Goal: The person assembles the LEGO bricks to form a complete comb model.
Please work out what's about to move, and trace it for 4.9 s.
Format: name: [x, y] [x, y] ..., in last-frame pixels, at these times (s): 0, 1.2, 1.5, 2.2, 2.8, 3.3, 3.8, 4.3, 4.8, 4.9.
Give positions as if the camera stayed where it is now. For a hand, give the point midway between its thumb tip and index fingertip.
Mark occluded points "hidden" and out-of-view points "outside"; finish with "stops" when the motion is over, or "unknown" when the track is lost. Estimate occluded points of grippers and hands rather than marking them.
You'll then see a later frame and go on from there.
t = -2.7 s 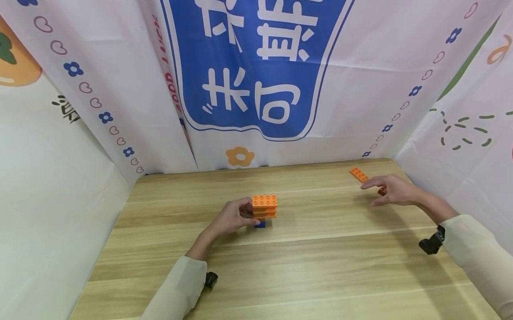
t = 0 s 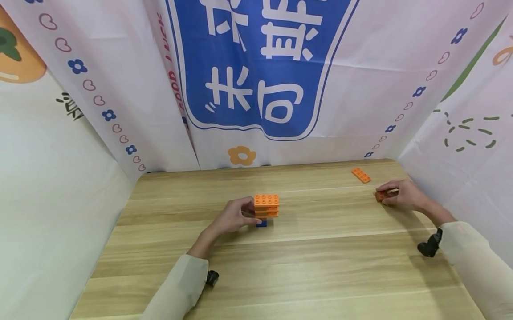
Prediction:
small dark orange square LEGO brick: [381, 196] [363, 195] [355, 196] [341, 198] [324, 197] [310, 195] [294, 195] [283, 196] [272, 195] [270, 194]
right hand: [371, 197] [352, 196] [346, 197] [330, 199] [314, 198] [299, 196] [284, 197] [272, 198] [261, 197] [260, 197]

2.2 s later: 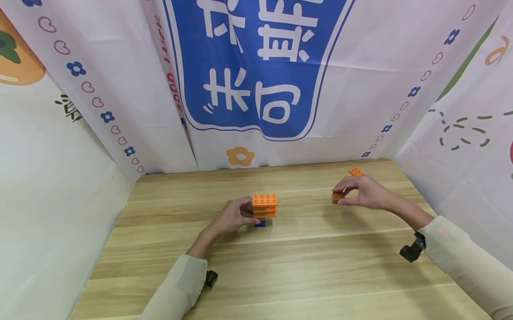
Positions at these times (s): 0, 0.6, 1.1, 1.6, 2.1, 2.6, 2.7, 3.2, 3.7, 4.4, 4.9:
small dark orange square LEGO brick: [338, 197] [321, 196] [307, 194] [291, 195] [280, 196] [269, 194] [268, 194] [261, 193] stops
right hand: [328, 198] [311, 197] [297, 196] [282, 197] [270, 198] [260, 197] [258, 197] [251, 196] stops

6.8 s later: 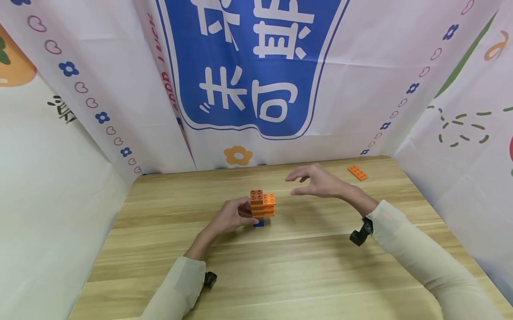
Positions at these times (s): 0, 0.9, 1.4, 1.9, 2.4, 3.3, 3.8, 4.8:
flat orange rectangular LEGO plate: [358, 172] [358, 172] [358, 172] [358, 172] [358, 172] [357, 173] [355, 175] [350, 180]
right hand: [281, 187] [312, 186] [326, 182] [334, 178] [341, 176] [345, 174] [343, 177] [340, 182]

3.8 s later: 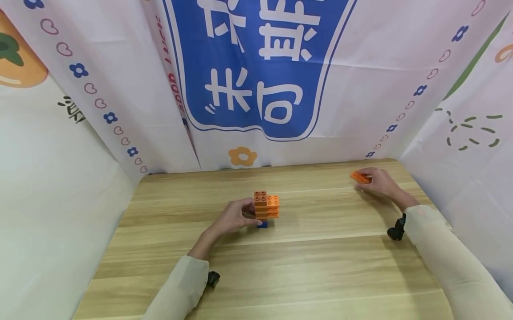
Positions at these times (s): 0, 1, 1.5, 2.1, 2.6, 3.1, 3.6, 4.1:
flat orange rectangular LEGO plate: [360, 178] [354, 183] [350, 186] [341, 187] [334, 187] [325, 187] [314, 190] [304, 193]
right hand: [348, 179] [345, 184] [341, 186] [331, 187] [324, 187] [314, 189] [304, 192] [293, 195]

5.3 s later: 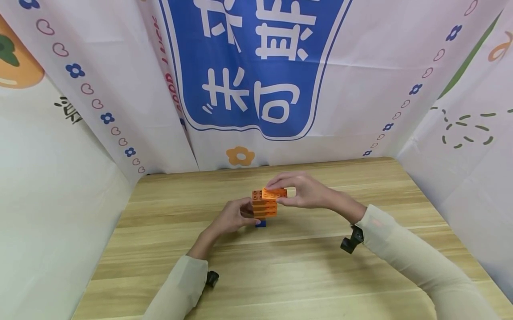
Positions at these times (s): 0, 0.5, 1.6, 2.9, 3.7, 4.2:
flat orange rectangular LEGO plate: [274, 193] [266, 193] [264, 191] [265, 191] [264, 191] [263, 180]
left hand: [253, 215] [253, 215] [253, 214] [253, 214] [254, 213] [251, 202]
right hand: [264, 196] [256, 196] [253, 195] [253, 195] [263, 197] [261, 191]

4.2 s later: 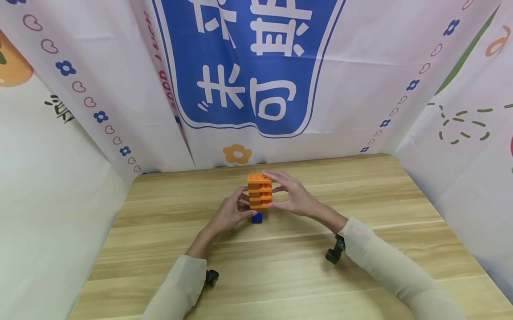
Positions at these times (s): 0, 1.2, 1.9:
small dark orange square LEGO brick: [253, 186] [255, 175] [256, 176]
right hand: [258, 189] [257, 178] [260, 180]

